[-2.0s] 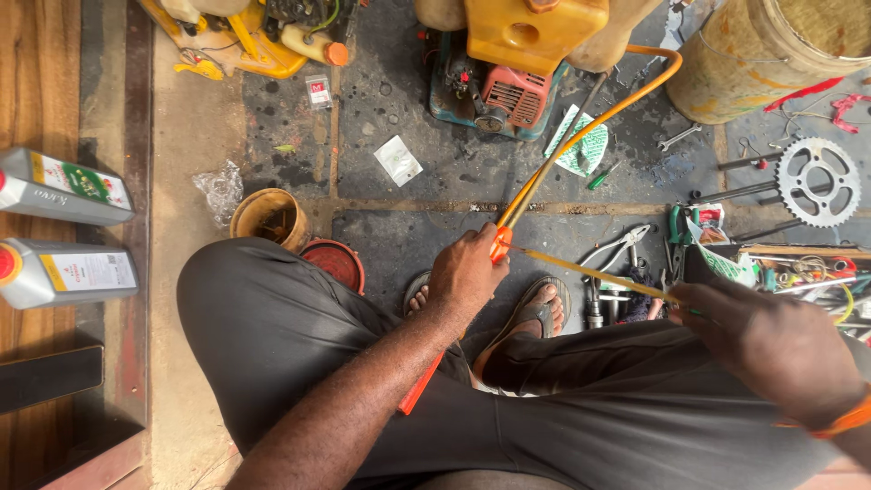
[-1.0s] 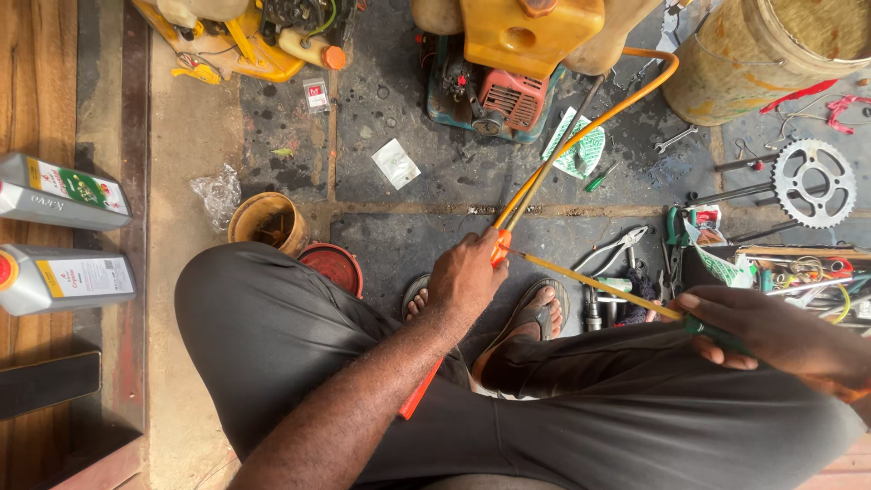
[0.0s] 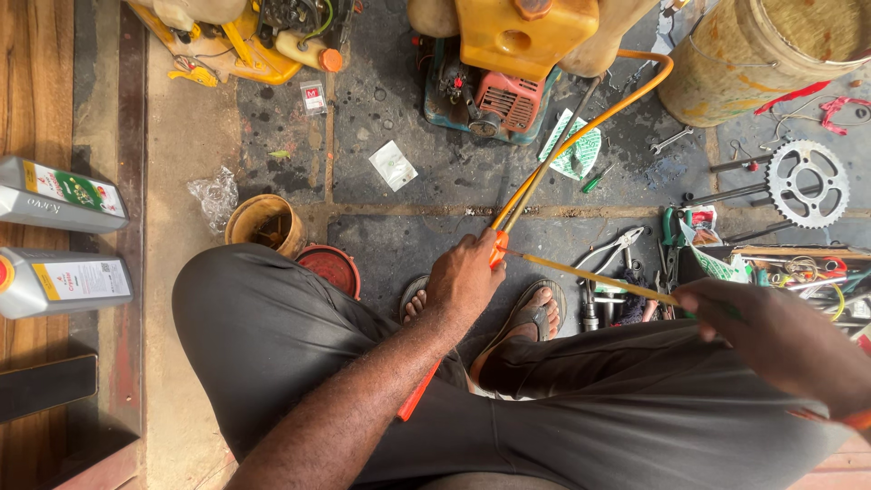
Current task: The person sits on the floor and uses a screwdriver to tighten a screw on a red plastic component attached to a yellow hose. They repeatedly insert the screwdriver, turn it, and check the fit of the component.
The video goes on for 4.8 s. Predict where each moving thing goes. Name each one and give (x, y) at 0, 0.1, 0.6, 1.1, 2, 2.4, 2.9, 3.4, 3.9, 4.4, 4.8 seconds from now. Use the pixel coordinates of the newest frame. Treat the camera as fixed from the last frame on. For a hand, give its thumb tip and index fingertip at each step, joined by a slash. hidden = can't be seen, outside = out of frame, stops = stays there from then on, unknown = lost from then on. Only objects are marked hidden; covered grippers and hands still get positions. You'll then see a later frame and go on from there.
red-handled spray lance with yellow hose: (497, 249) (496, 249) (495, 250) (498, 249) (494, 258) (512, 256) (512, 256) (512, 256) (512, 256) (521, 254) (521, 254)
left hand: (501, 269)/(487, 240) (499, 266)/(486, 239) (501, 269)/(487, 239) (507, 264)/(490, 244) (499, 258)/(481, 257) (422, 238)/(399, 211) (368, 210)/(345, 191) (441, 245)/(424, 213) (565, 263)/(573, 231) (557, 263)/(555, 243) (549, 254)/(542, 245)
right hand: (689, 309)/(681, 303) (685, 300)/(678, 310) (672, 309)/(667, 320) (683, 297)/(665, 317) (598, 370)/(597, 365) (548, 290)/(543, 284) (525, 269)/(519, 262) (756, 229)/(750, 216) (597, 252)/(591, 239) (580, 252)/(576, 244) (571, 257)/(568, 237)

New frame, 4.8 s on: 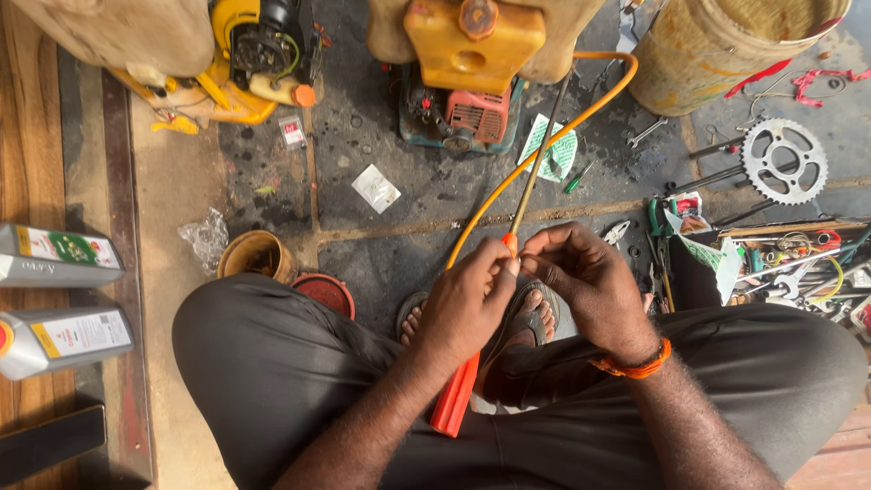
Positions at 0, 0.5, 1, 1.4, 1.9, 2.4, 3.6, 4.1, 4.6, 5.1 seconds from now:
small metal screw: (520, 259) (516, 257) (512, 256) (509, 254) (508, 248) (502, 256) (506, 255) hidden hidden hidden
left hand: (513, 265)/(507, 257) (505, 254)/(510, 263) (500, 248)/(504, 264) (499, 247)/(503, 261) (499, 240)/(504, 248) (494, 242)/(504, 262) (500, 256)/(508, 269) (494, 252)/(498, 286) (517, 273)/(509, 257) (531, 281)/(490, 252)
right hand: (536, 266)/(531, 246) (520, 269)/(513, 260) (518, 277)/(515, 257) (523, 267)/(522, 243) (519, 257)/(515, 237) (512, 269)/(508, 250) (518, 269)/(511, 254) (518, 272)/(509, 255) (536, 249)/(513, 246) (561, 226)/(551, 232)

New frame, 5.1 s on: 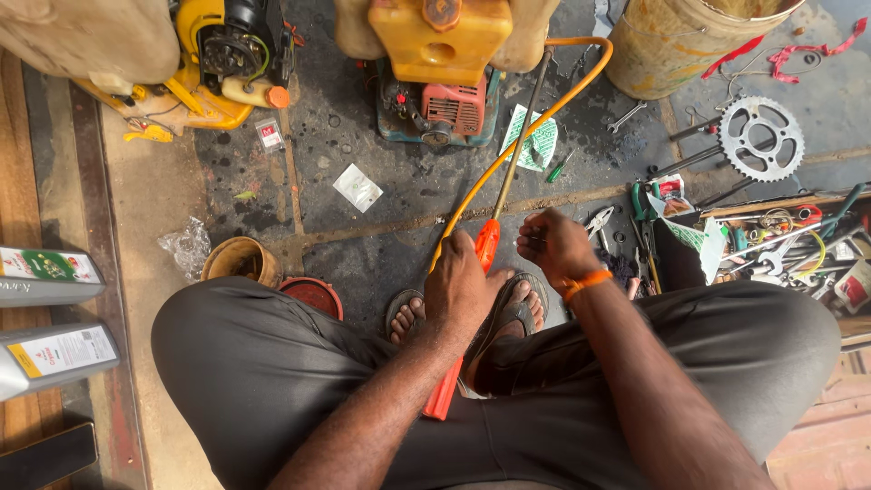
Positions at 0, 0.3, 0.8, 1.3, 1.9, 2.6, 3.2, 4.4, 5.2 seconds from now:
red-handled spray lance with yellow hose: (486, 248) (485, 244) (479, 243) (481, 239) (484, 255) (477, 262) (472, 267) (470, 259) (469, 258)
small metal screw: hidden hidden hidden hidden hidden hidden hidden (488, 250) (507, 229)
left hand: (510, 271)/(468, 245) (500, 267)/(469, 249) (491, 258)/(466, 250) (492, 249)/(479, 252) (518, 242)/(489, 234) (484, 221)/(492, 247) (497, 225)/(495, 249) (460, 261)/(451, 250) (439, 249)/(455, 242)
right hand: (540, 214)/(529, 221) (506, 191)/(498, 221) (485, 190)/(483, 219) (490, 201)/(482, 219) (466, 305)/(470, 309) (452, 311)/(461, 324) (446, 304)/(451, 318) (507, 253)/(495, 250) (517, 228)/(507, 224)

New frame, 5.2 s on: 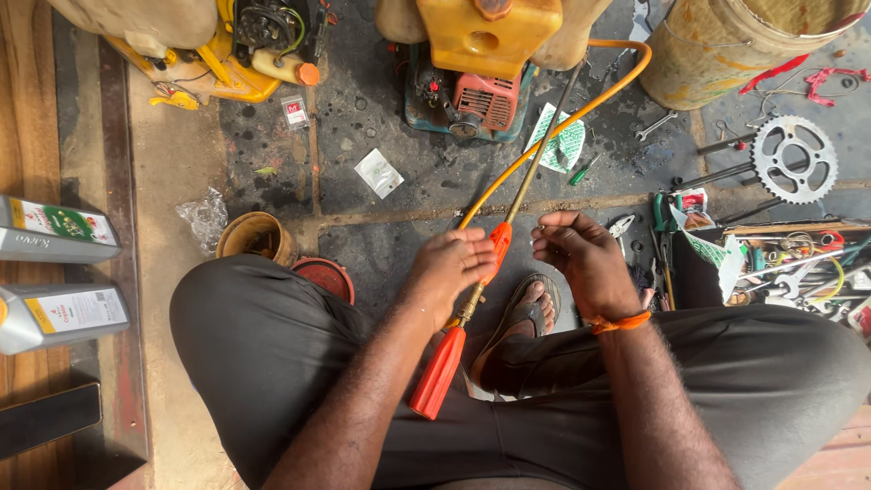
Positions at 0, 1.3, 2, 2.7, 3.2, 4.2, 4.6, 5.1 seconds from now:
red-handled spray lance with yellow hose: (495, 253) (492, 253) (488, 251) (489, 250) (489, 250) (486, 256) (479, 263) (487, 261)
left hand: (467, 242)/(482, 236) (468, 246)/(473, 255) (466, 248)/(483, 267) (467, 248)/(473, 260) (467, 250)/(465, 255) (468, 250)/(467, 255) (465, 249)/(458, 251) (475, 252)/(470, 256)
right hand: (551, 227)/(540, 222) (514, 254)/(505, 250) (500, 260)/(494, 256) (497, 266)/(497, 257) (497, 269)/(498, 253) (493, 260)/(487, 241) (486, 262)/(471, 241) (487, 264)/(474, 240)

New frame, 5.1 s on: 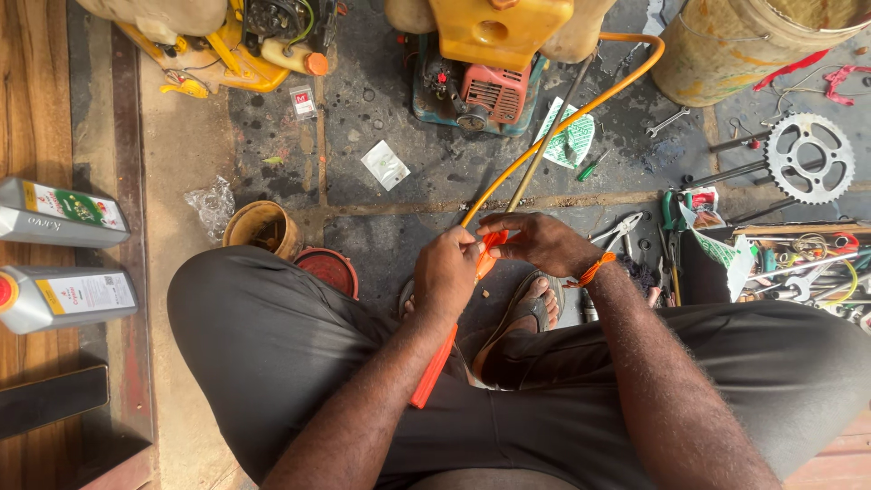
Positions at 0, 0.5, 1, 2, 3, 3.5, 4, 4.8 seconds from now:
red-handled spray lance with yellow hose: (490, 253) (488, 253) (486, 249) (492, 243) (473, 257) stops
left hand: (478, 244)/(473, 248) (476, 246)/(468, 246) (488, 256)/(474, 246) (499, 263)/(476, 249) (470, 279)/(454, 264) (474, 272)/(456, 259) (480, 275)/(452, 258) (478, 270)/(453, 253)
right hand: (490, 256)/(478, 232) (490, 253)/(477, 232) (490, 254)/(478, 233) (542, 240)/(547, 194) (595, 346)/(597, 338) (692, 356)/(699, 352) (754, 368)/(759, 343) (642, 362)/(637, 319)

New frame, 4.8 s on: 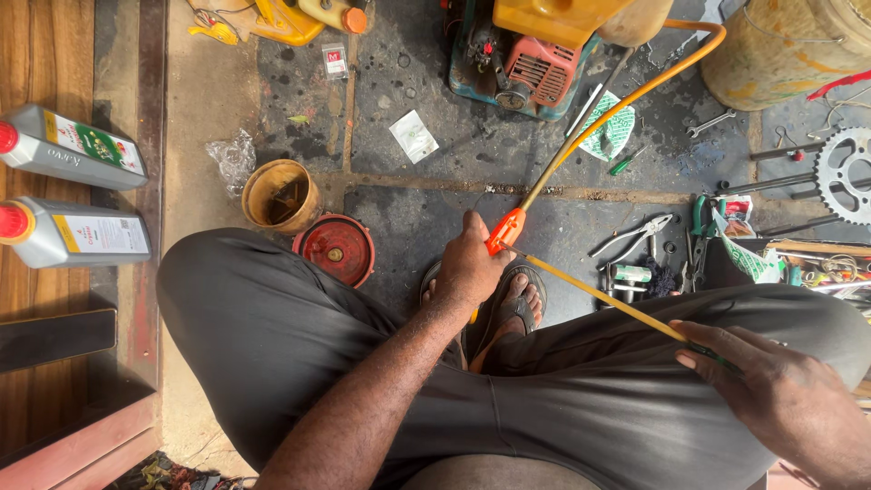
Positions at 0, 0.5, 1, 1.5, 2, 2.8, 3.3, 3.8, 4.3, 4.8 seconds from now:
long yellow screwdriver with green handle: (640, 316) (637, 300) (641, 305) (636, 297) (636, 293) (642, 305) (642, 305) (642, 303) (643, 298) (647, 310)
right hand: (681, 366)/(680, 321) (707, 350)/(679, 301) (688, 329)/(686, 319) (692, 340)/(691, 306) (702, 338)/(690, 296) (693, 318)/(682, 305) (696, 314)/(691, 314) (699, 324)/(706, 318) (706, 318)/(697, 310) (693, 311)/(682, 317)

